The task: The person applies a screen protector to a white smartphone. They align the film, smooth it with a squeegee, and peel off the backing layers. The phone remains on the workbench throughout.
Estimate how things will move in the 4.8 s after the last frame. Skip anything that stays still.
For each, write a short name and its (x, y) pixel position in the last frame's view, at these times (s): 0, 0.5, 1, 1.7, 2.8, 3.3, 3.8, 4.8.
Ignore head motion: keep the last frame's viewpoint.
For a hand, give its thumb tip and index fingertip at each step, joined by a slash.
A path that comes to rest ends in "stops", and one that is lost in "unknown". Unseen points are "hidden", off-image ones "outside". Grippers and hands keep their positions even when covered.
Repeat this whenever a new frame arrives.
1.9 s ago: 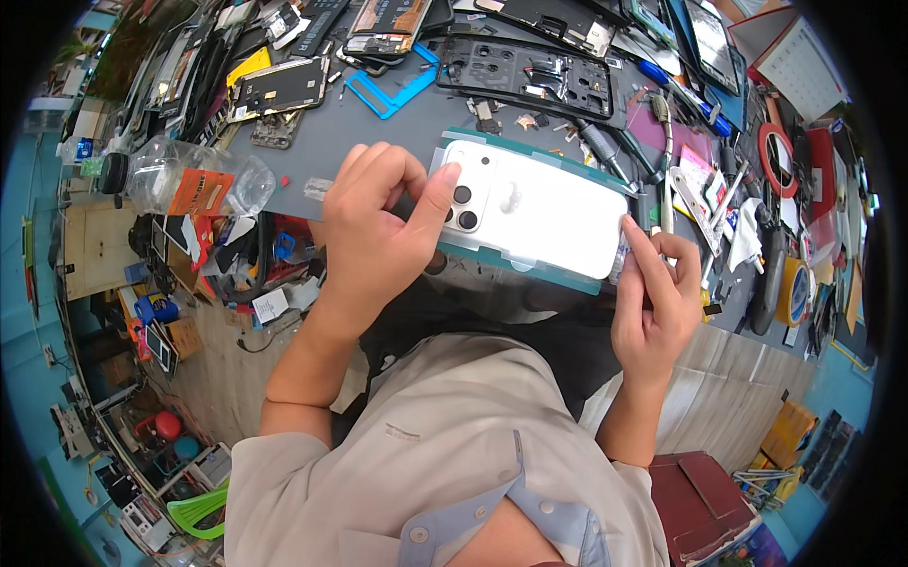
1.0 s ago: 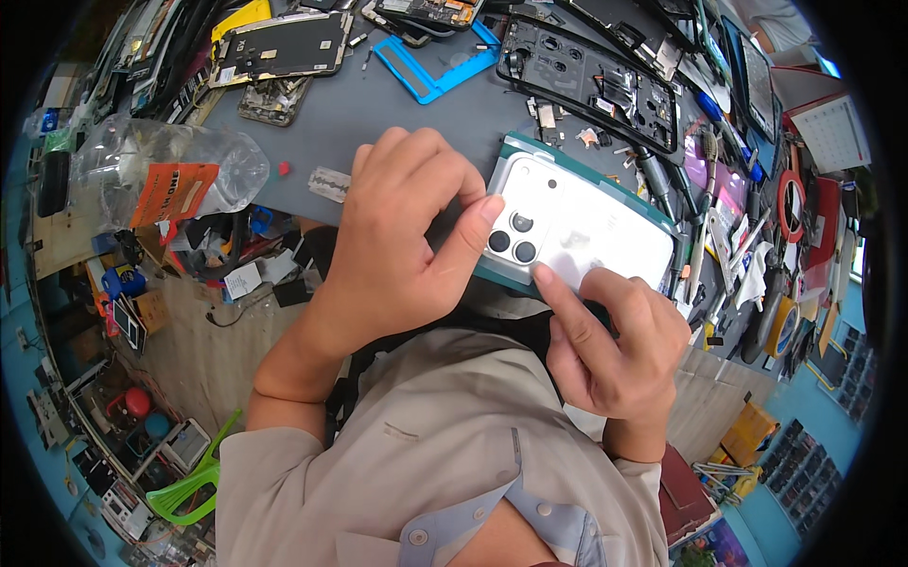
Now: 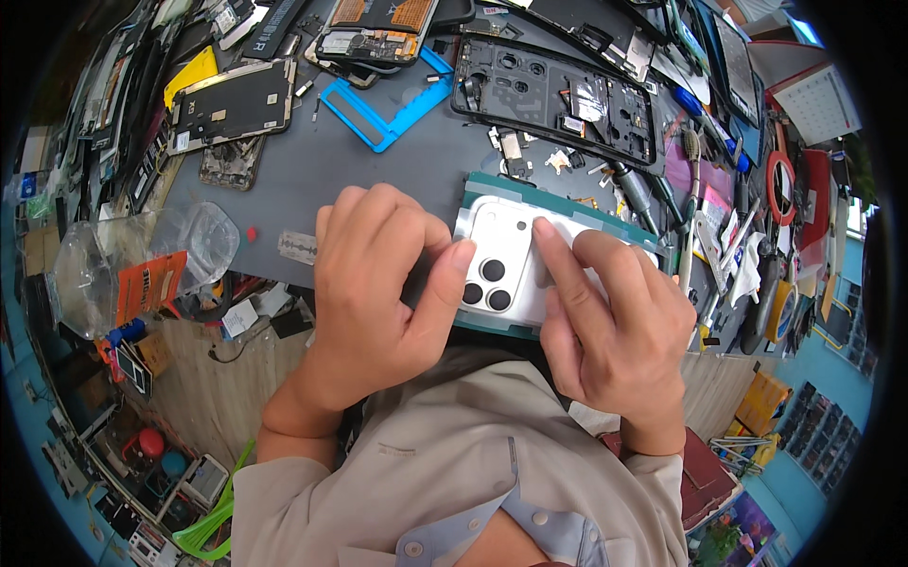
translucent protective film: (539, 269) (538, 270) (560, 270) (559, 273) (545, 272) (540, 275) (540, 274) (563, 264)
left hand: (457, 250)/(436, 258) (448, 242)/(432, 246) (459, 232)/(437, 239) (460, 261)/(432, 262) (457, 244)/(433, 252) (466, 207)/(443, 231) (461, 199)/(437, 214) (527, 342)/(538, 292)
right hand: (567, 311)/(544, 225) (581, 283)/(534, 207) (565, 367)/(521, 312) (548, 366)/(506, 314) (549, 329)/(547, 250) (549, 312)/(539, 233) (552, 307)/(537, 231) (574, 396)/(581, 335)

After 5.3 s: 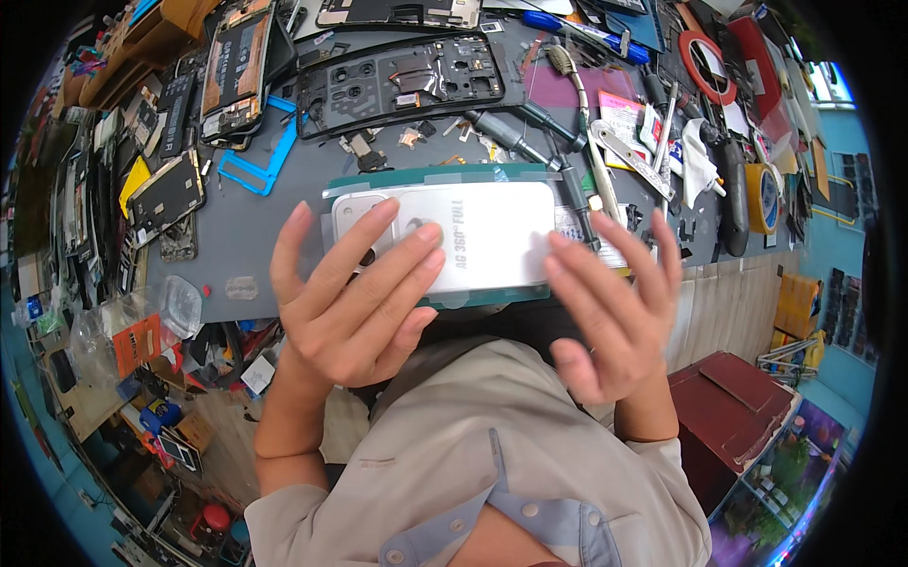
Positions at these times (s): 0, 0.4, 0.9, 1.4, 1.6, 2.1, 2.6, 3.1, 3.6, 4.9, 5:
translucent protective film: (447, 237) (445, 238) (437, 239) (461, 241) (487, 251) (518, 260) (498, 257) (448, 230) (454, 232) (451, 239) (451, 240)
left hand: (423, 304)/(425, 256) (338, 252)/(315, 210) (336, 233)/(312, 239) (353, 223)/(323, 219) (387, 206)/(355, 205) (418, 209)/(380, 194) (371, 229)/(321, 190) (436, 245)/(319, 122) (439, 245)/(305, 99) (443, 257)/(305, 106) (442, 257)/(303, 106)
right hand: (562, 339)/(553, 260) (612, 308)/(606, 245) (609, 267)/(609, 211) (603, 255)/(611, 209) (601, 247)/(612, 207) (594, 251)/(605, 219) (561, 251)/(578, 225) (562, 243)/(573, 218) (557, 242)/(567, 211) (551, 243)/(571, 201) (551, 242)/(572, 201)

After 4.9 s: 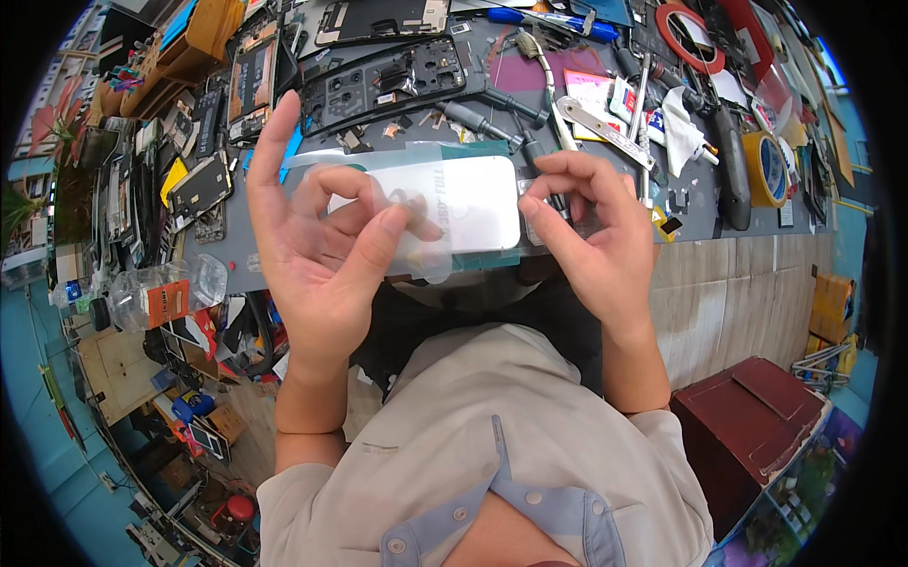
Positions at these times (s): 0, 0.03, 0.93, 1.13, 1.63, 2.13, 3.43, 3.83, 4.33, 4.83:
left hand: (402, 212)/(295, 105) (401, 212)/(294, 105) (394, 200)/(286, 96) (397, 199)/(285, 92) (394, 198)/(291, 91) (391, 197)/(292, 93) (399, 210)/(268, 98) (393, 199)/(274, 96) (391, 197)/(279, 98) (388, 201)/(281, 102)

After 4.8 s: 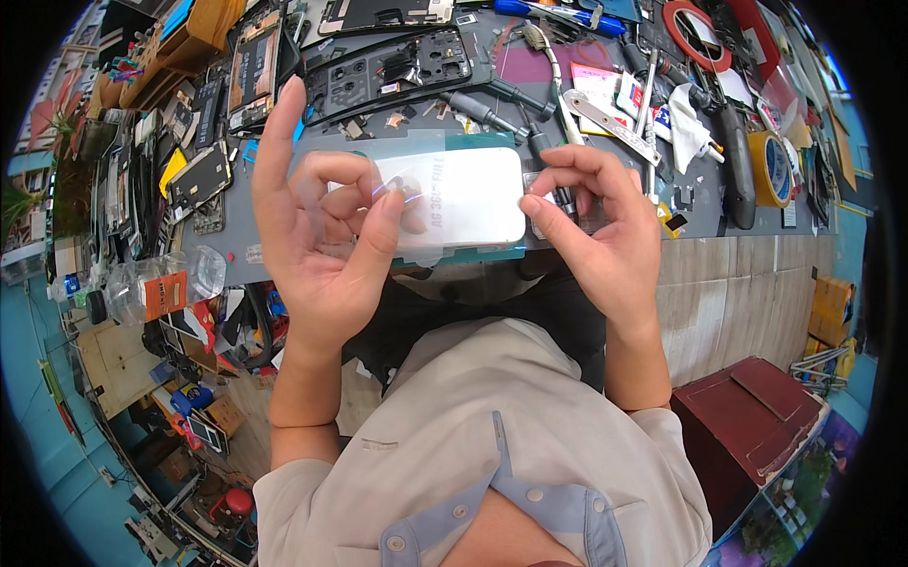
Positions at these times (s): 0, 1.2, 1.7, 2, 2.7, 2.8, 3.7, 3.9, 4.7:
left hand: (390, 198)/(282, 96) (325, 192)/(242, 133) (340, 196)/(270, 132) (342, 199)/(280, 135) (383, 239)/(358, 165) (385, 240)/(364, 168) (338, 209)/(312, 160) (325, 208)/(289, 153) (335, 181)/(275, 76)
right hand: (528, 208)/(549, 163) (536, 203)/(557, 156) (540, 201)/(562, 156) (544, 200)/(566, 154) (544, 204)/(571, 157) (544, 204)/(571, 156) (535, 208)/(554, 159) stops

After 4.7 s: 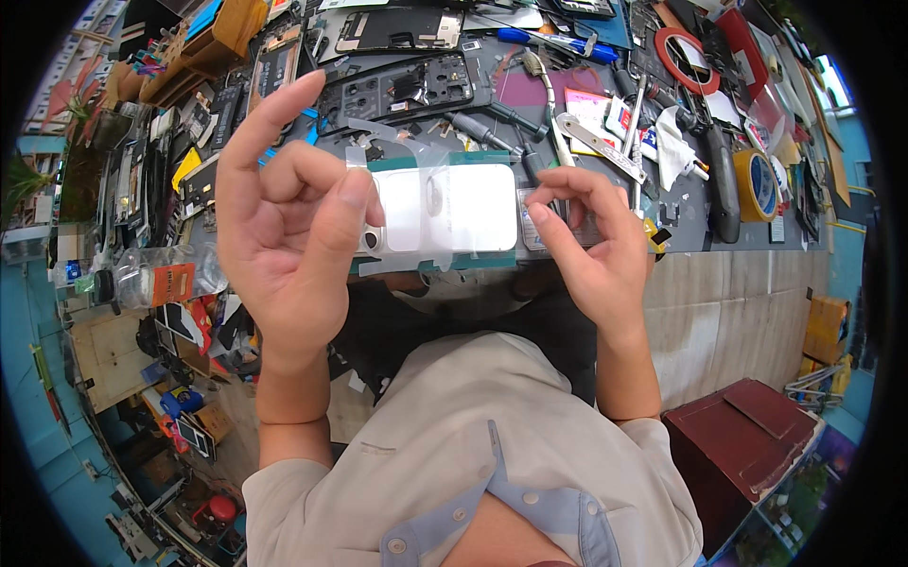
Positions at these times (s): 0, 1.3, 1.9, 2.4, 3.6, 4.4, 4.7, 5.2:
translucent protective film: (440, 204) (423, 210) (444, 191) (439, 194) (431, 189) (438, 190) (443, 186) (447, 185)
beige hand roller with metal frame: hidden hidden hidden hidden hidden hidden (809, 88) (729, 150)
left hand: (349, 182)/(302, 85) (331, 190)/(294, 121) (388, 170)/(308, 61) (445, 242)/(406, 254) (427, 227)/(414, 244) (427, 225)/(413, 240) (427, 223)/(421, 238) (430, 219)/(428, 233)
right hand: (534, 216)/(545, 181) (543, 217)/(557, 182) (441, 251)/(454, 231) (443, 262)/(460, 233) (781, 84)/(782, 77) unknown

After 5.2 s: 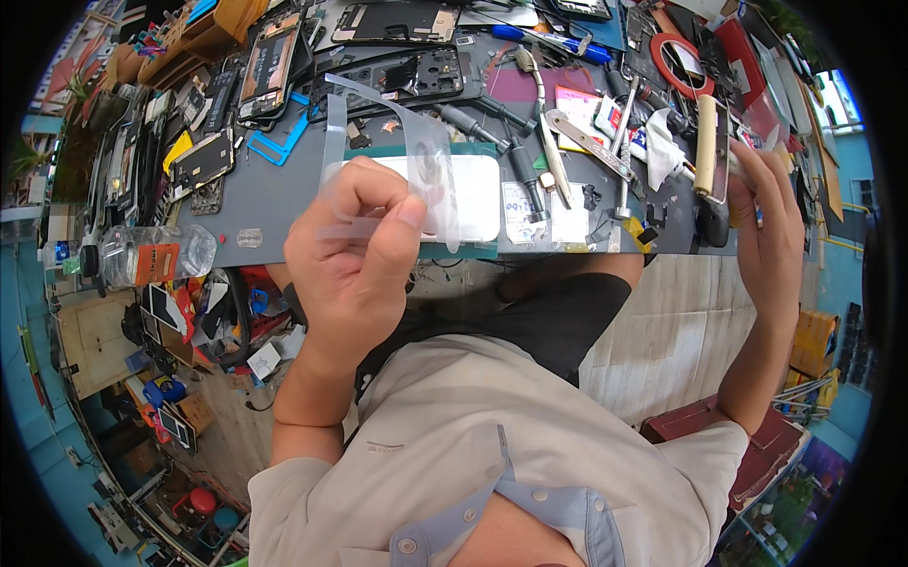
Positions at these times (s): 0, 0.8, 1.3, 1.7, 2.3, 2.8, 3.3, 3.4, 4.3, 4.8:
beige hand roller with metal frame: (719, 153) (625, 194) (617, 314) (572, 301) (563, 288) (553, 265) (552, 275) (549, 287) (542, 306) (537, 265)
left hand: (411, 202)/(408, 218) (413, 202)/(420, 213) (417, 206)/(422, 216) (415, 209)/(417, 220) (416, 217)/(413, 227) stops
right hand: (735, 181)/(730, 142) (654, 215)/(643, 174) (596, 277)/(565, 220) (575, 276)/(506, 212) (572, 268)/(504, 198) (575, 249)/(501, 176) (575, 260)/(501, 187) (570, 267)/(502, 197) (568, 282)/(503, 211) (564, 247)/(505, 173)

